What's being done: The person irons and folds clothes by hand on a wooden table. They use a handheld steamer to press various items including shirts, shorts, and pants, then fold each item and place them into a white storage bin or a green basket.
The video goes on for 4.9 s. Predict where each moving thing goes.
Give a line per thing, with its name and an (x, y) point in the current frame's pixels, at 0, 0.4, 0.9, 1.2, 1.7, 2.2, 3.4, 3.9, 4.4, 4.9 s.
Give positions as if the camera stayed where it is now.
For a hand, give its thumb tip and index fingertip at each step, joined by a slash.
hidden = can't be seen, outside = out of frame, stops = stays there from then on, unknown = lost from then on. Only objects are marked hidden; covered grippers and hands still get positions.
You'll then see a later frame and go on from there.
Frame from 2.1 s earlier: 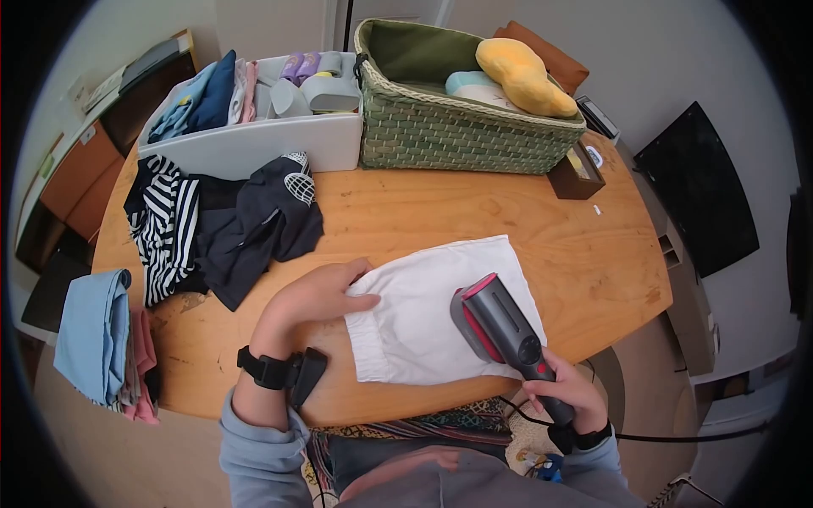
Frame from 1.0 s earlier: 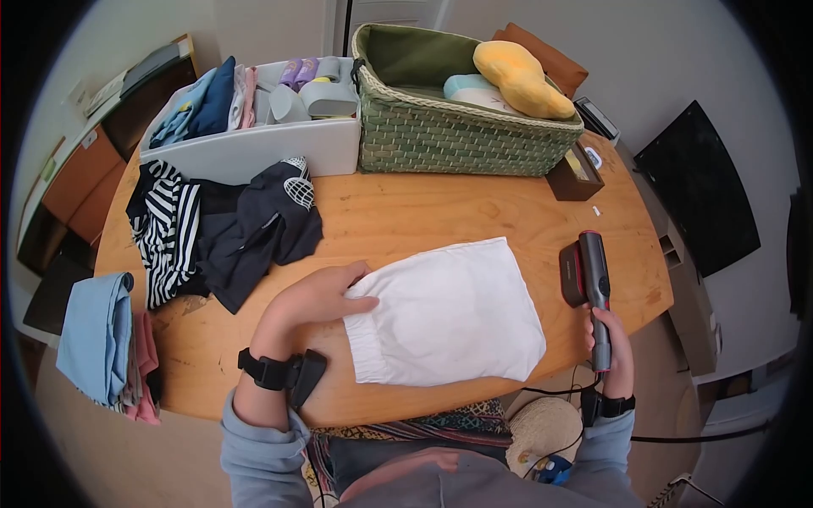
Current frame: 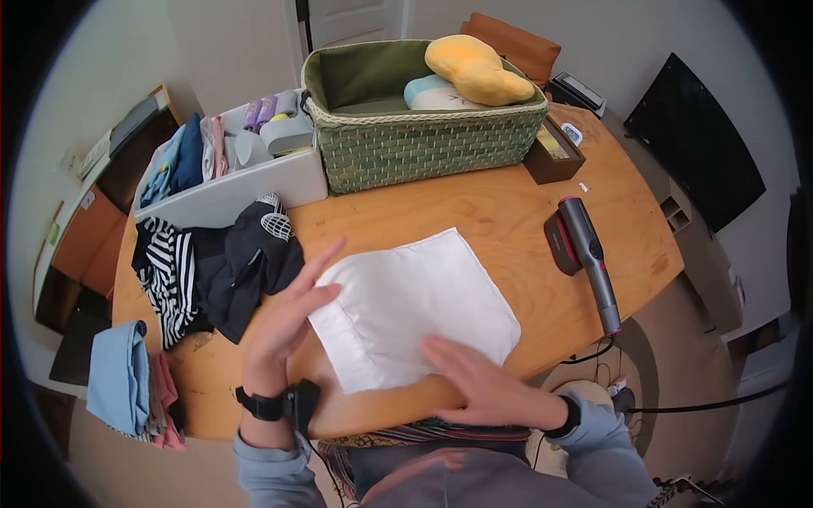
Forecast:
white shorts: (413, 309) (434, 344) (452, 332) (443, 338) (441, 337) (429, 350) (430, 364) (445, 368) (440, 367) (420, 371)
left hand: (337, 290)/(343, 252) (377, 404)/(389, 357) (388, 323)/(380, 293) (383, 340)/(370, 329) (380, 328)/(366, 301) (363, 363)/(349, 324) (389, 356)/(374, 325) (410, 364)/(408, 329) (396, 356)/(374, 306) (394, 360)/(369, 341)
right hand: (441, 404)/(427, 342) (444, 406)/(423, 379) (478, 361)/(455, 357) (467, 373)/(455, 366) (468, 370)/(460, 358) (464, 365)/(462, 374) (456, 342)/(458, 315) (475, 364)/(480, 351) (456, 350)/(462, 329) (453, 344)/(449, 316)

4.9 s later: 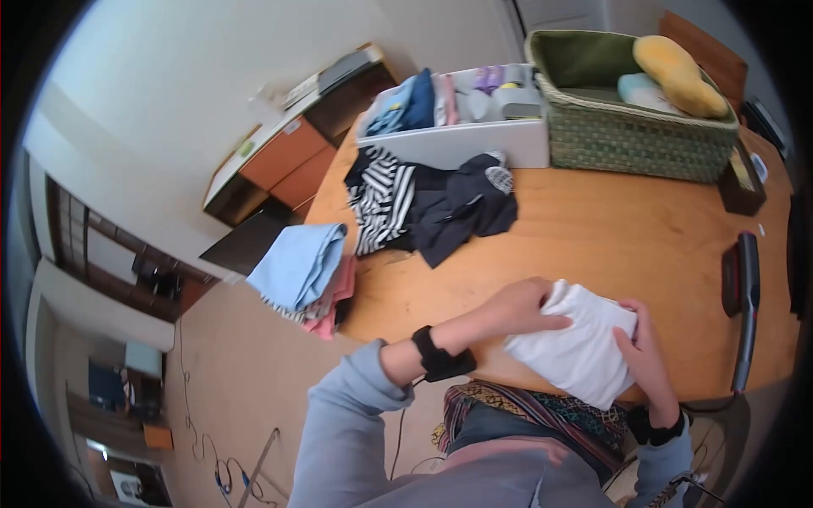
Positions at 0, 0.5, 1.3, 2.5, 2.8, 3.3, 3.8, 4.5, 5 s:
white shorts: (582, 343) (527, 310) (280, 253) (295, 252) (288, 252) (291, 256) stops
navy shirt with white bear print: (467, 207) (467, 207) (467, 207) (467, 207) (467, 207) (467, 207) (467, 207) (606, 199) (621, 311)
left hand: (566, 325)/(550, 304) (497, 299)/(494, 264) (312, 248)/(308, 228) (271, 253)/(263, 257) (251, 245)/(249, 240) (294, 248)/(290, 229) (418, 243)/(410, 209) (550, 193)/(553, 157) (567, 341)/(601, 290)
right hand: (617, 333)/(623, 306) (619, 336)/(623, 304) (623, 340)/(620, 323) (624, 340)/(620, 331) (624, 340)/(620, 330) (623, 340)/(619, 331) (620, 342)/(619, 331) (624, 339)/(623, 317) (642, 334)/(624, 331)

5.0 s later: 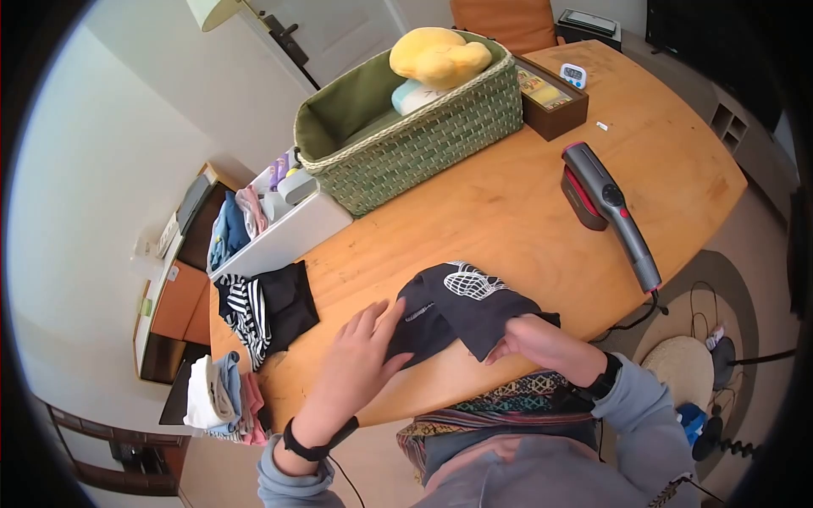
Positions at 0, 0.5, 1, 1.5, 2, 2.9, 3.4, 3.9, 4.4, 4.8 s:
navy shirt with white bear print: (460, 309) (472, 308) (426, 339) (434, 337) (444, 344) (456, 126) (452, 306) (437, 313) (423, 319) (422, 323)
left hand: (405, 367)/(405, 313) (442, 315)/(455, 295) (371, 309)/(390, 287) (377, 351)/(328, 274) (376, 370)/(368, 359) (254, 154)/(241, 132) (319, 332)/(323, 320) (350, 324)/(344, 309) (340, 317)/(338, 306) (346, 314)/(345, 302)
right hand: (490, 317)/(472, 324) (489, 311)/(471, 316) (483, 322)/(465, 288) (513, 307)/(499, 281) (525, 275)/(495, 285) (568, 44)/outside (430, 402)/(416, 382) (550, 348)/(533, 308) (537, 324)/(535, 322) (611, 254)/(611, 221)

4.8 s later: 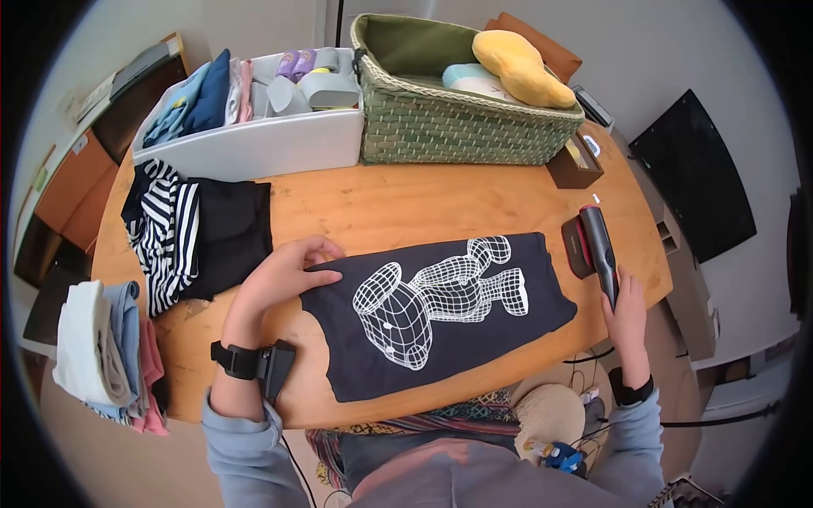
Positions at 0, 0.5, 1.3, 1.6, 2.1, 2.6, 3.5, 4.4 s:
gray and pink handheld steamer: (596, 251) (588, 253) (369, 314) (373, 312) (395, 306) (480, 285) (560, 265) (493, 305)
navy shirt with white bear print: (434, 312) (431, 313) (434, 309) (440, 308) (428, 312) (417, 311) (417, 277) (434, 287)
left hand: (335, 276)/(335, 259) (332, 286)/(332, 258) (332, 277)/(324, 273) (331, 276)/(324, 277) (328, 287)/(321, 280) (330, 285)/(318, 281) (318, 227)/(312, 217) (331, 304)/(340, 224)
right hand: (603, 298)/(615, 275) (595, 279)/(588, 274) (425, 374)/(411, 358) (423, 375)/(406, 356) (440, 371)/(450, 328) (503, 345)/(514, 314) (560, 319)/(572, 300) (510, 372)/(524, 336)

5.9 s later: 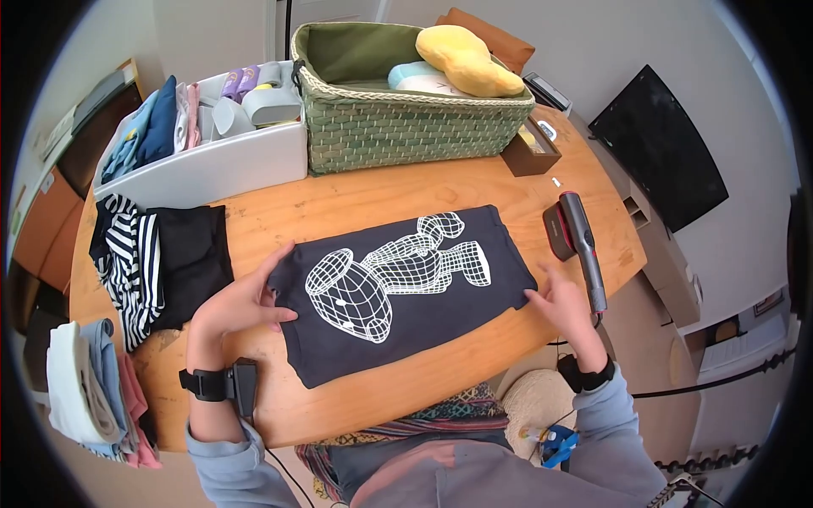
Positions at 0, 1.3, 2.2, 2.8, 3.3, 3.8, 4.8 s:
navy shirt with white bear print: (400, 290) (399, 277) (419, 269) (483, 270) (471, 273) (473, 280) (504, 279)
left hand: (290, 322)/(292, 247) (283, 287)/(278, 226) (317, 260)/(317, 202) (451, 278)/(472, 229) (407, 295)/(408, 247) (401, 265)/(390, 218) (496, 279)/(499, 215)
right hand: (534, 288)/(545, 267) (515, 297)/(522, 260) (431, 321)/(425, 269) (478, 303)/(471, 259) (483, 323)/(484, 315) (493, 329)/(493, 325) (511, 307)/(502, 280)

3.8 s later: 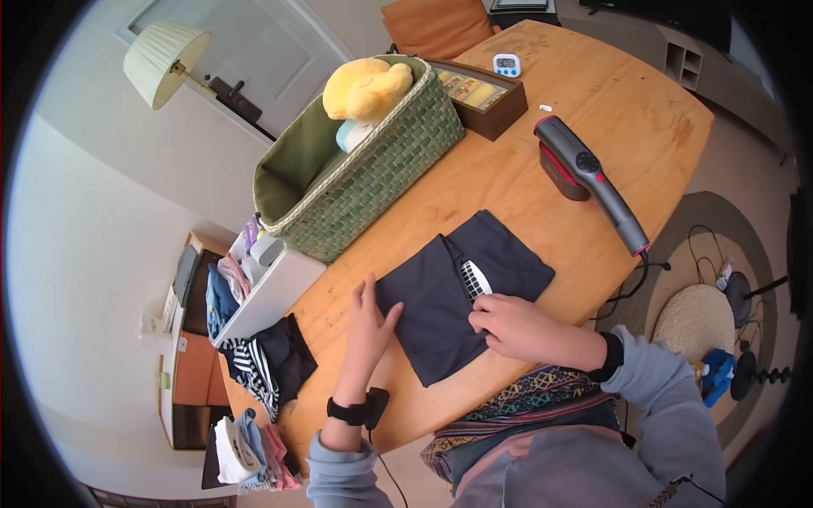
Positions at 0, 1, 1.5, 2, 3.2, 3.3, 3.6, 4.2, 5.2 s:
navy shirt with white bear print: (460, 292) (453, 294) (464, 297) (465, 298) (399, 330) (399, 334) (403, 339) (433, 333) (406, 330)
left hand: (396, 307)/(370, 277) (425, 307)/(395, 253) (428, 319)/(398, 288) (442, 321)/(409, 288) (401, 358)/(378, 320) (396, 361)/(380, 320) (357, 365)/(352, 322) (338, 376)/(320, 354) (338, 364)/(315, 337)
right hand: (489, 334)/(484, 332) (486, 311)/(479, 282) (493, 312)/(496, 263) (499, 311)/(495, 266) (443, 314)/(445, 269) (436, 320)/(437, 275) (441, 330)/(437, 288) (491, 277)/(478, 234) (352, 302)/(335, 291)

